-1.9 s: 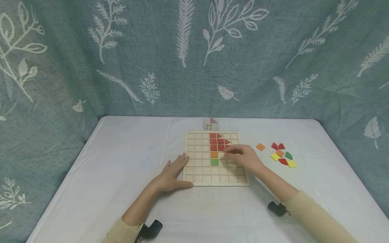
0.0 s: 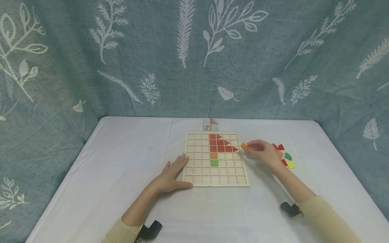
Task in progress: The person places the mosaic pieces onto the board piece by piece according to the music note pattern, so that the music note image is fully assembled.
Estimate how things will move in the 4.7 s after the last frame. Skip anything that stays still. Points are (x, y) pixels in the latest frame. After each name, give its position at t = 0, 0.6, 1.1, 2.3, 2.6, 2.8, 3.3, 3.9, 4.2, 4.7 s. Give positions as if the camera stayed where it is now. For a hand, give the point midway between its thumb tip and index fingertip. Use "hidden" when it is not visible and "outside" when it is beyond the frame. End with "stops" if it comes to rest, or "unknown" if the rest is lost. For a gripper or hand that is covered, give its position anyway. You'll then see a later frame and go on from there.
orange square tile: (244, 146) (216, 170) stops
red quarter-circle tile: (284, 163) (284, 163) (284, 163) (284, 163) (284, 163) (284, 163) (279, 162) (277, 162) (271, 157) (236, 160)
right hand: (237, 147) (208, 169) (208, 171) (245, 147) (268, 146) (270, 153) (268, 159) (267, 161) (262, 157) (228, 159)

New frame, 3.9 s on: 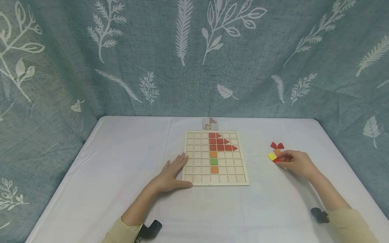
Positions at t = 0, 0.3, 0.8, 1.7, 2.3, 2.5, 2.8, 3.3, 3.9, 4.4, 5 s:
red quarter-circle tile: (277, 160) (271, 156) (236, 158) (215, 178) stops
yellow square tile: (272, 157) (272, 157) (272, 157) (272, 157) (272, 157) (272, 157) (272, 156) (272, 154) (253, 151) (221, 159) (206, 170)
right hand: (267, 160) (262, 155) (227, 158) (207, 176) (212, 167) (223, 157) (245, 152) (263, 155) (244, 151) (213, 158) (199, 170)

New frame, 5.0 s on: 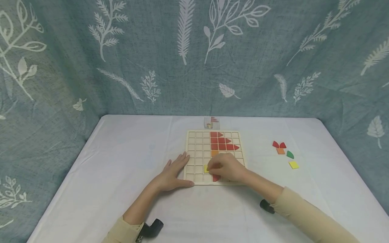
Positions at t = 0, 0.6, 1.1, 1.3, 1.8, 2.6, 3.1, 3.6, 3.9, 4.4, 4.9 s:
yellow square tile: (294, 165) (294, 165) (294, 165) (294, 164) (294, 164) (260, 155) (221, 170) (207, 178) stops
right hand: (200, 170) (222, 153) (264, 154) (278, 157) (285, 165) (252, 155) (215, 169) (201, 179) (200, 179) (221, 158) (262, 149)

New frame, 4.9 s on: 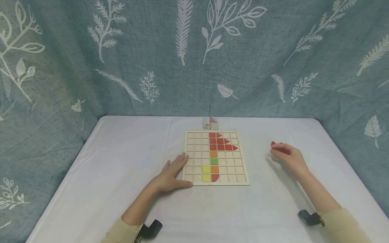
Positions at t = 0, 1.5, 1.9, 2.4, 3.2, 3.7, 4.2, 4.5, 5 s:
orange square tile: hidden (251, 150) (223, 162) (198, 170) stops
dark green quarter-circle tile: (289, 154) (289, 154) (289, 154) (289, 154) (289, 154) (289, 155) (289, 155) (283, 152) (281, 151)
right hand: (260, 148) (243, 150) (215, 161) (191, 170) (223, 154) (268, 154) (280, 156) (274, 151) (271, 150)

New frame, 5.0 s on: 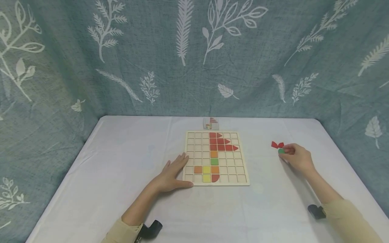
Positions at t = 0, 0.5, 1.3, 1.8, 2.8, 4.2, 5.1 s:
dark green quarter-circle tile: (281, 151) (253, 148) (198, 177) stops
red quarter-circle tile: (274, 144) (274, 144) (274, 144) (274, 144) (274, 144) (243, 146) (206, 161)
right hand: (271, 151) (245, 149) (192, 178) (193, 178) (262, 143) (233, 146) (196, 160)

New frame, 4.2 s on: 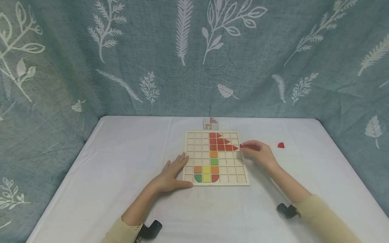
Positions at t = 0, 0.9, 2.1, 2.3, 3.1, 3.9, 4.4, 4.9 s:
red quarter-circle tile: (243, 146) (206, 160) (206, 162) (206, 162) (206, 162) (206, 162) (206, 162) hidden
red quarter-circle tile: (281, 145) (281, 145) hidden hidden (281, 145) (243, 143) (205, 159) hidden
right hand: (233, 146) (196, 160) (257, 142) (267, 143) (271, 143) (234, 143) (197, 159) unknown

